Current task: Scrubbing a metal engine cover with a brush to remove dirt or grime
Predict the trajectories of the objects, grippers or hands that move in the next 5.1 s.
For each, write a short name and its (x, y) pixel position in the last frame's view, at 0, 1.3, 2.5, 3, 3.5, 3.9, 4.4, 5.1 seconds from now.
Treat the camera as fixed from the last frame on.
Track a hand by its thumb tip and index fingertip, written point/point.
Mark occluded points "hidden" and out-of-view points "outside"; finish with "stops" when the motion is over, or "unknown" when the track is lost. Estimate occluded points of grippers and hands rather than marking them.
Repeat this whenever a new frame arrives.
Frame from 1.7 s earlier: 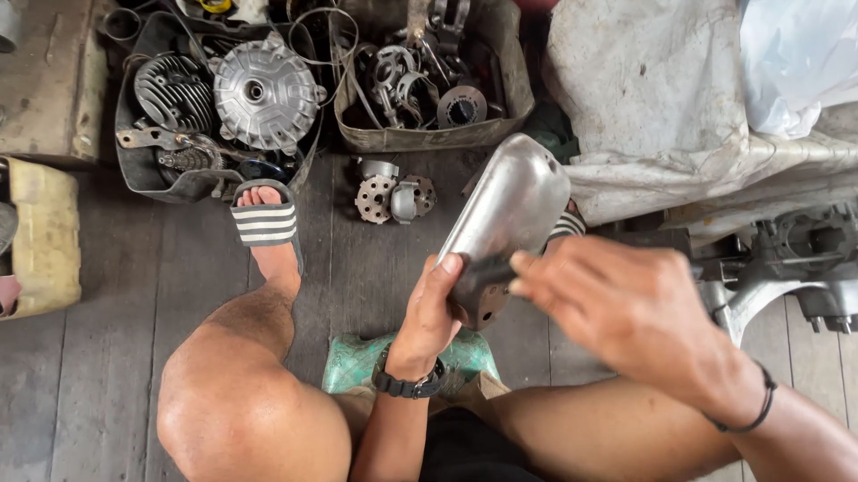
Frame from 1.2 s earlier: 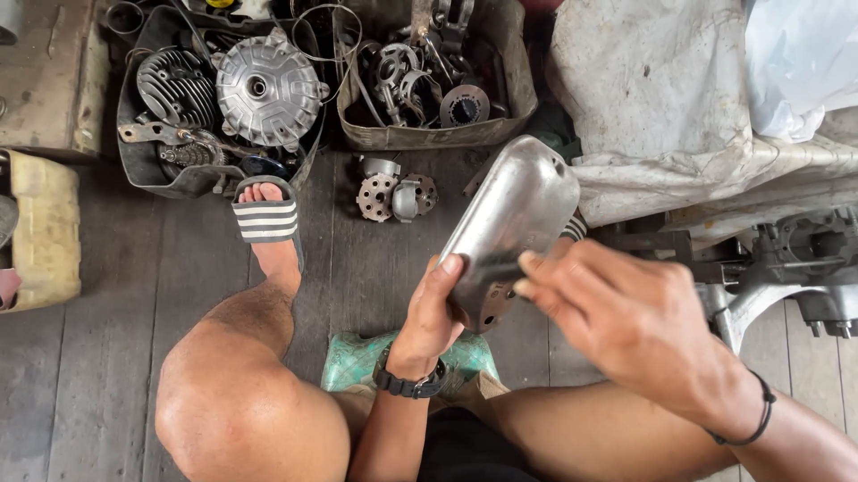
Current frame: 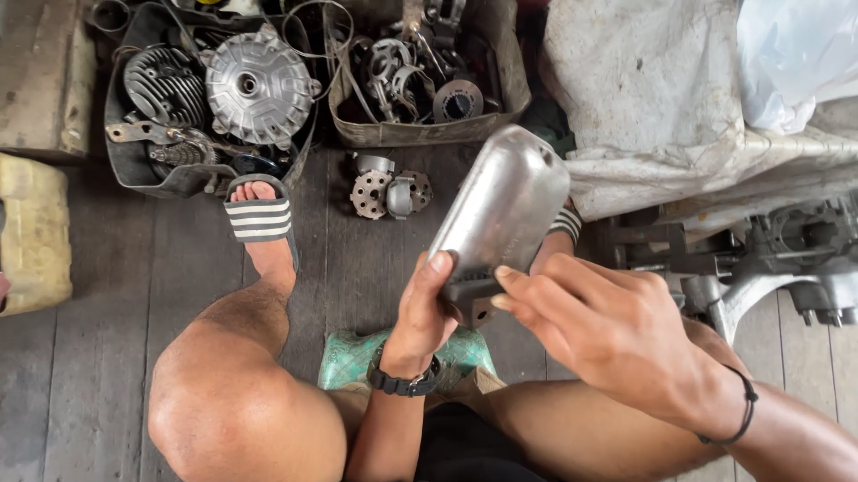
black scrubbing brush: (488, 287) (513, 259) (521, 236) (497, 275) (502, 261) (486, 288) (494, 287) (515, 258)
left hand: (445, 257)/(469, 279) (435, 254)/(492, 232) (441, 253)/(499, 239) (435, 249)/(493, 241) (437, 246)/(488, 229) (425, 250)/(475, 225) (431, 251)/(484, 235) (436, 256)/(499, 240)
right hand: (498, 304)/(505, 278) (519, 286)/(524, 255) (529, 268)/(542, 241) (513, 294)/(516, 268) (513, 285)/(518, 254) (499, 307)/(511, 283) (504, 303)/(517, 277) (522, 285)/(531, 261)

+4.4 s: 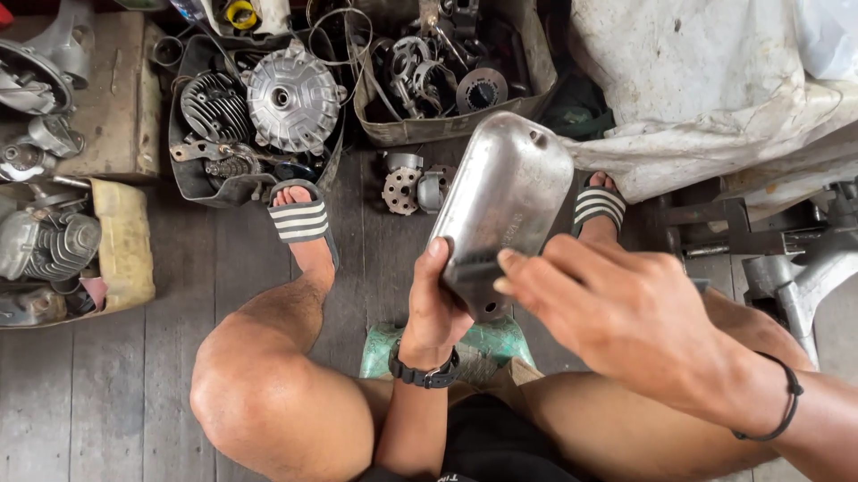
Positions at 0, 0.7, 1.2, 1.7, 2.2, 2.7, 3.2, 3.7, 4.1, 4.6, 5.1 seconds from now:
black scrubbing brush: (492, 270) (512, 240) (473, 295) (490, 273) (518, 229) (494, 258) (487, 275) (524, 214) (492, 271) (518, 232) (503, 264)
left hand: (438, 239)/(494, 221) (439, 243)/(507, 225) (437, 243)/(508, 218) (436, 242)/(497, 222) (442, 240)/(518, 222) (439, 243)/(491, 221) (445, 239)/(499, 227) (444, 240)/(506, 211) (439, 239)/(496, 215) (442, 242)/(505, 219) (434, 246)/(498, 222)
right hand: (503, 286)/(514, 259) (521, 267)/(528, 242) (489, 307)/(496, 288) (497, 294)/(509, 267) (534, 243)/(544, 226) (504, 287)/(512, 257) (500, 291)/(506, 265) (536, 245)/(547, 213) (504, 290)/(508, 263) (525, 257)/(536, 229) (516, 263)/(518, 262)

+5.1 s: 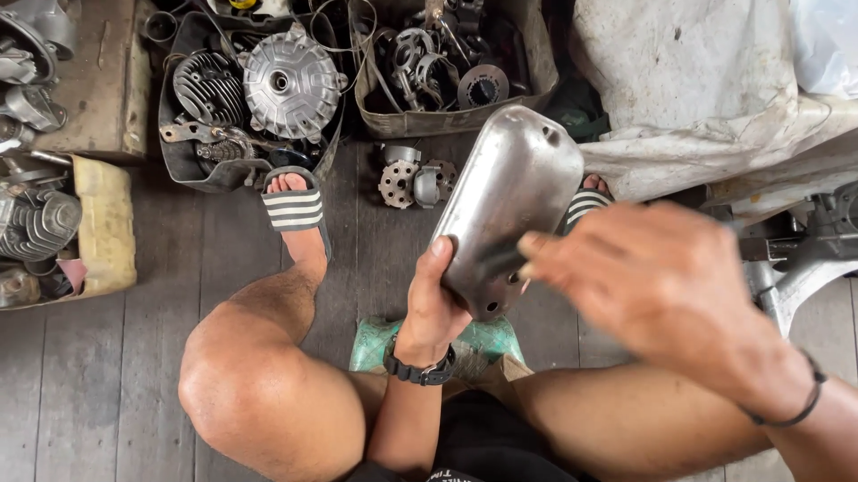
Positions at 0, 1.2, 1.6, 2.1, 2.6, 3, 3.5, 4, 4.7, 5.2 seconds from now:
black scrubbing brush: (515, 258) (517, 268) (558, 221) (529, 259) (538, 235) (519, 253) (523, 251) (565, 204) (514, 263) (570, 190)
left hand: (442, 240)/(505, 219) (448, 234)/(510, 221) (457, 235)/(518, 224) (450, 235)/(510, 220) (462, 231)/(516, 211) (461, 231)/(515, 222) (471, 232)/(515, 260) (474, 237)/(524, 233) (472, 241)/(482, 261) (475, 242)/(491, 254)
right hand: (528, 258)/(530, 258) (556, 238)/(537, 242) (603, 185)/(573, 209) (566, 242)/(543, 235) (558, 227)/(557, 226) (549, 242)/(530, 236) (547, 233)/(545, 236) (577, 196)/(584, 188) (524, 274)/(536, 253) (580, 213)/(598, 191)

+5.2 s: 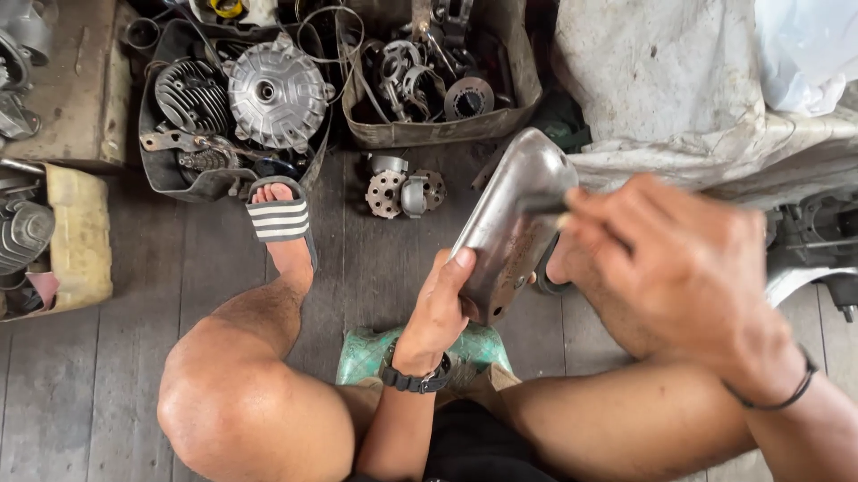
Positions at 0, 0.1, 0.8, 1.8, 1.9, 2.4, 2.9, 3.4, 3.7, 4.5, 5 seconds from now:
silver metal engine cover: (515, 225) (516, 225) (514, 224) (504, 229) (499, 227) (527, 234) (545, 237) (524, 235) (537, 230) (530, 225) (529, 223)
black scrubbing brush: (558, 205) (524, 246) (552, 210) (532, 227) (509, 260) (558, 259) (586, 249) (571, 230) (577, 220) (552, 248) (517, 279)
left hand: (464, 254)/(479, 265) (460, 254)/(472, 270) (460, 252)/(497, 250) (448, 253)/(509, 235) (437, 252)/(485, 226) (467, 252)/(510, 235) (489, 252)/(530, 230) (468, 251)/(524, 245) (482, 247)/(539, 231) (474, 248)/(526, 235) (469, 247)/(516, 240)
right hand: (567, 228)/(584, 206) (537, 256)/(551, 235) (557, 228)/(571, 208) (539, 250)/(555, 229) (517, 272)/(542, 259) (571, 271)/(593, 270) (590, 263)/(620, 264) (575, 242)/(597, 225) (583, 225)/(598, 217) (557, 272)/(568, 252) (532, 295)/(539, 269)

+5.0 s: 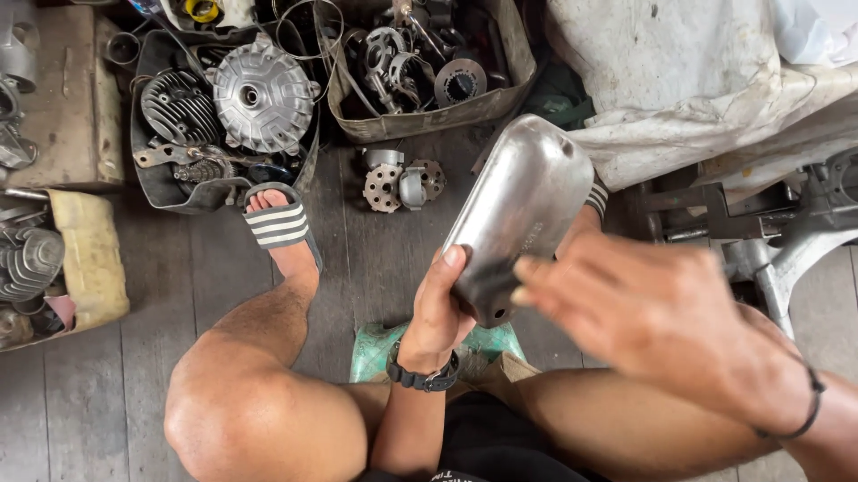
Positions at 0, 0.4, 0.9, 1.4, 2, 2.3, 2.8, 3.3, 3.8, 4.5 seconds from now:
black scrubbing brush: (507, 281) (558, 228) (537, 257) (523, 279) (529, 275) (529, 273) (542, 263) (569, 225) (559, 248) (566, 227)
left hand: (458, 248)/(508, 236) (468, 249)/(523, 235) (466, 257)/(476, 273) (475, 253)/(474, 288) (472, 254)/(476, 289) (470, 256)/(474, 294) (473, 256)/(492, 290) (479, 251)/(534, 273) (477, 258)/(482, 294) (482, 250)/(534, 274)
right hand: (523, 297)/(529, 269) (546, 246)/(571, 214) (544, 264)/(552, 254) (519, 289)/(553, 273) (523, 284)/(560, 269) (523, 289)/(556, 267) (532, 276)/(556, 253) (560, 243)/(601, 222) (534, 270)/(579, 243) (548, 240)/(589, 223)

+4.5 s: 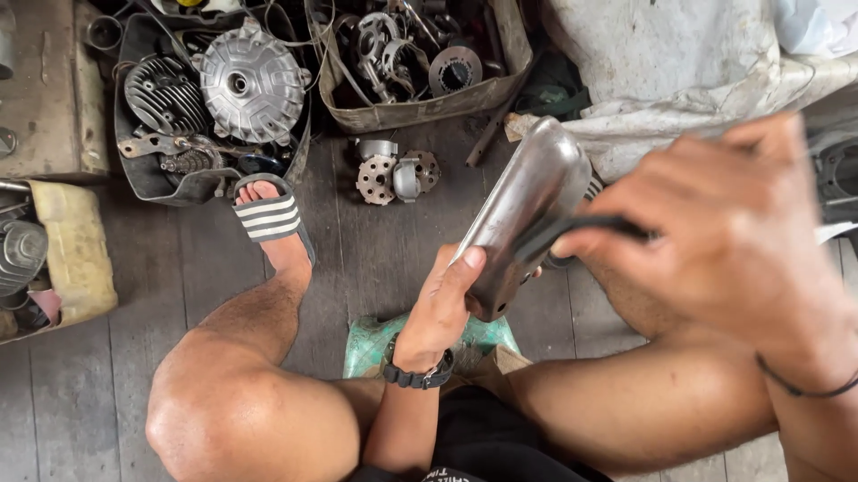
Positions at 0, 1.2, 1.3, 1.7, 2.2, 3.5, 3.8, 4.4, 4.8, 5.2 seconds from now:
silver metal engine cover: (523, 216) (517, 217) (517, 215) (519, 218) (523, 218) (505, 210) (492, 202) (476, 192) (467, 188) (463, 190)
black scrubbing brush: (567, 225) (565, 226) (546, 252) (591, 211) (551, 252) (553, 223) (544, 221) (603, 146) (593, 157) (588, 158)
left hand: (480, 248)/(533, 272) (471, 248)/(531, 270) (463, 250)/(474, 280) (469, 252)/(528, 244) (466, 251)/(499, 279) (441, 233)/(507, 203) (421, 219)/(496, 202) (407, 209)/(486, 194) (397, 207)/(480, 190) (393, 208)/(477, 188)
right hand: (549, 239)/(591, 221) (551, 245)/(580, 216) (530, 269)/(569, 242) (570, 239)/(597, 211) (530, 261)/(569, 241) (538, 247)/(557, 218) (544, 242)/(548, 215) (612, 184)/(612, 135) (616, 160)/(606, 146) (608, 158)/(614, 143)

